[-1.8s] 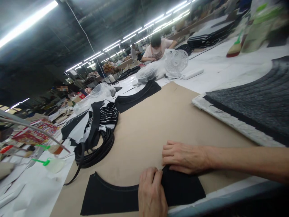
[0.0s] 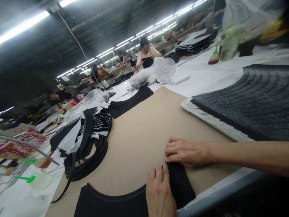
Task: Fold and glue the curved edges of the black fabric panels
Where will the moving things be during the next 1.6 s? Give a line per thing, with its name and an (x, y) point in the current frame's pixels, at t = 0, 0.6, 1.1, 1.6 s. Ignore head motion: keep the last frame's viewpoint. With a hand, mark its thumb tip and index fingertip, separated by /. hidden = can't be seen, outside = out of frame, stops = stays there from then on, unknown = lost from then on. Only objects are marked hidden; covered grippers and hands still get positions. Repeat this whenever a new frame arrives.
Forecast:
black curved fabric panel: (135, 204) (136, 203) (134, 204) (142, 203)
left hand: (161, 182)/(165, 163) (162, 181)/(166, 162) (163, 181)/(166, 162) (168, 189)/(164, 172)
right hand: (173, 161)/(171, 165) (178, 160)/(167, 164) (184, 158)/(167, 158) (177, 171)/(164, 169)

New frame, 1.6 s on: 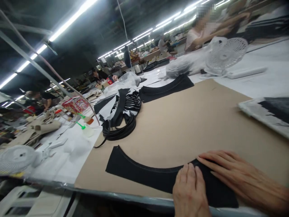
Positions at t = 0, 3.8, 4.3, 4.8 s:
black curved fabric panel: (166, 181) (165, 107) (173, 106) (173, 106)
right hand: (214, 173)/(197, 164) (176, 106)/(176, 101) outside unknown

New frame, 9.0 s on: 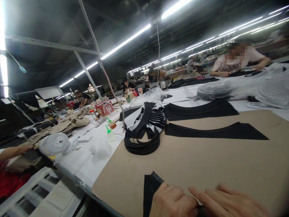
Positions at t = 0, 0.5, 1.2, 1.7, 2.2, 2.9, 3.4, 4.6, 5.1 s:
black curved fabric panel: (190, 208) outside outside outside outside outside outside outside outside
left hand: (192, 201)/(194, 206) outside outside (205, 212)/outside (204, 208)/outside (212, 216)/outside (210, 215)/outside (210, 216)/outside (208, 215)/(207, 206)

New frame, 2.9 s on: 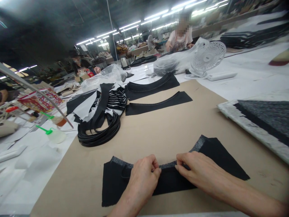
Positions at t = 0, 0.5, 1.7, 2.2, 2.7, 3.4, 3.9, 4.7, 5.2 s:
left hand: (157, 170)/(158, 172) (156, 170)/(158, 172) (157, 171)/(158, 172) (156, 170)/(155, 165) (157, 168)/(162, 172) (159, 187)/(169, 174) (161, 187)/(171, 175) (161, 187)/(168, 172) (161, 186)/(168, 172)

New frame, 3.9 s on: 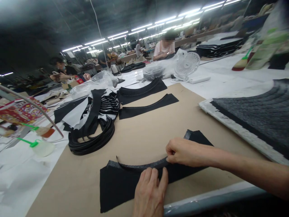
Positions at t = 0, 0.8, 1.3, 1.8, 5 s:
black curved fabric panel: (163, 172) (163, 171) (164, 171) (158, 172) (175, 166)
narrow black fabric strip: (157, 166) (157, 166) (157, 166) (162, 164) (171, 160)
left hand: (157, 181)/(165, 169) (158, 182)/(162, 166) (157, 181)/(163, 167) (167, 177)/(174, 163) unknown

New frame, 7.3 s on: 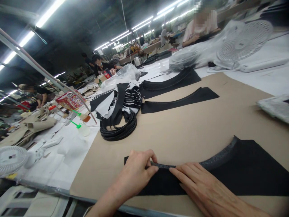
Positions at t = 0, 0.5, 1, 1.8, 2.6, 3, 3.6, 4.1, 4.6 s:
black curved fabric panel: (190, 179) (192, 182) (191, 184) (192, 183) (191, 182) (192, 182) (195, 183) (190, 182) (186, 181)
narrow black fabric strip: (181, 168) (179, 169) (188, 166) (176, 170) (180, 172) (180, 171) (181, 171) (179, 169) (177, 168)
left hand: (156, 167)/(157, 168) (173, 149)/(173, 155) (163, 185)/(174, 178) (161, 170)/(159, 164) (154, 167)/(151, 174) (153, 166)/(151, 172) (152, 167)/(151, 170) (140, 156)/(137, 162) (138, 158)/(134, 162)
right hand: (187, 183)/(172, 176) (178, 166)/(177, 176) (183, 164)/(185, 176) (186, 176)/(174, 176) (187, 177)/(173, 177) (190, 182)/(175, 177) (191, 183)/(174, 177) (180, 182)/(162, 175) (179, 181)/(161, 172)

